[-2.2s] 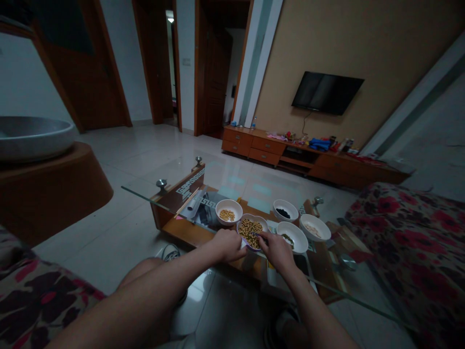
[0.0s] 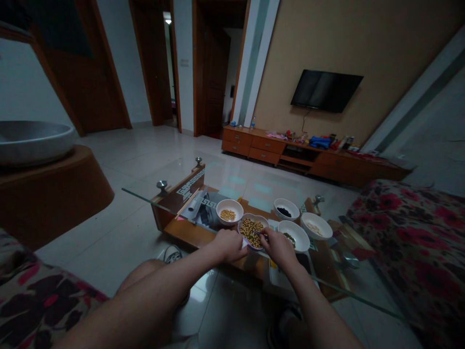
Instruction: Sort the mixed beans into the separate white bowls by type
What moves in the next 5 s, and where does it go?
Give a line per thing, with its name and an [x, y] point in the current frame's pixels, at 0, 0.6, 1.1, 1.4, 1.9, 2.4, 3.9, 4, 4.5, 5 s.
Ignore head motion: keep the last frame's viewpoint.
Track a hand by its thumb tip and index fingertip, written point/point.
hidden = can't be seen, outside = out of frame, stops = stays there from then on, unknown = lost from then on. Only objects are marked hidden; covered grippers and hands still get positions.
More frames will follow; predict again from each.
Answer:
small purple spoon: [259, 234] [259, 233] [259, 233] [259, 233] [252, 222] [248, 220] [257, 235] [257, 235] [258, 234] [288, 224]
right hand: [262, 236]/[262, 234] [262, 236]/[261, 234] [262, 236]/[261, 234] [263, 236]/[262, 234] [256, 226]/[254, 222] [253, 224]/[250, 220] [262, 237]/[259, 235] [262, 237]/[259, 235] [262, 237]/[260, 235] [291, 228]/[288, 225]

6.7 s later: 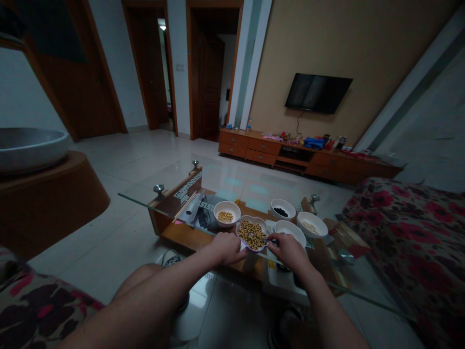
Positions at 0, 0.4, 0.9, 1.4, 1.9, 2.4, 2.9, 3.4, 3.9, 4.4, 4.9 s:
small purple spoon: [267, 239] [266, 239] [266, 238] [266, 238] [264, 236] [242, 222] [238, 218] [251, 231] [253, 237] stops
right hand: [269, 242]/[267, 240] [269, 242]/[266, 240] [268, 242]/[265, 239] [268, 242]/[266, 240] [266, 238]/[263, 236] [247, 225]/[243, 221] [243, 222]/[240, 218] [255, 234]/[252, 231] [257, 239]/[254, 237] stops

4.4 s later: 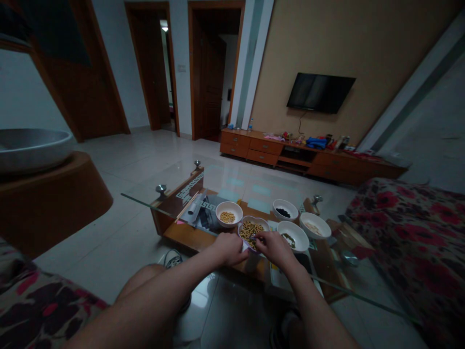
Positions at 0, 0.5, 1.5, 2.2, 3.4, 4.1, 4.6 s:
small purple spoon: [254, 238] [254, 239] [253, 238] [254, 238] [244, 219] [264, 241] [256, 238]
right hand: [258, 241]/[255, 239] [259, 241]/[255, 238] [259, 240]/[255, 239] [259, 240]/[255, 240] [248, 222]/[246, 219] [265, 244]/[263, 243] [260, 241]/[257, 239]

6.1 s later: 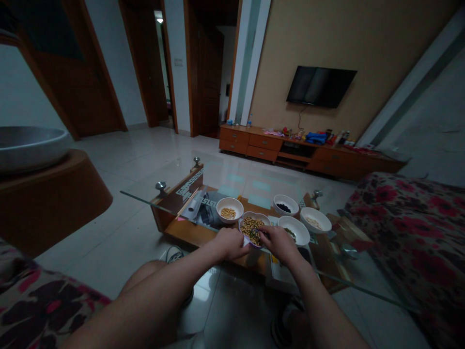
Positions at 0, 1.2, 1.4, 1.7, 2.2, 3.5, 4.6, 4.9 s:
small purple spoon: [257, 230] [242, 217] [250, 219] [260, 224] [261, 233] [260, 235] [277, 229] [270, 234]
right hand: [260, 234]/[257, 230] [245, 220]/[242, 216] [252, 222]/[249, 217] [263, 228]/[260, 223] [264, 237]/[262, 234] [263, 237]/[260, 237] [281, 232]/[278, 232] [272, 235]/[272, 235]

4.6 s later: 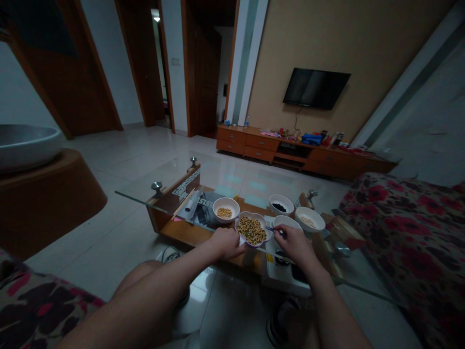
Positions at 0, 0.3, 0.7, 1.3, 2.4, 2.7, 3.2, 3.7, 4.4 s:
small purple spoon: [272, 229] [266, 233] [263, 233] [263, 233] [263, 233] [260, 230] [241, 216] [250, 221] [262, 232]
right hand: [276, 231]/[273, 231] [268, 235]/[267, 235] [265, 235]/[264, 235] [265, 235]/[264, 235] [264, 235]/[262, 234] [262, 232]/[260, 231] [245, 219]/[243, 215] [252, 224]/[251, 220] [264, 234]/[264, 232]

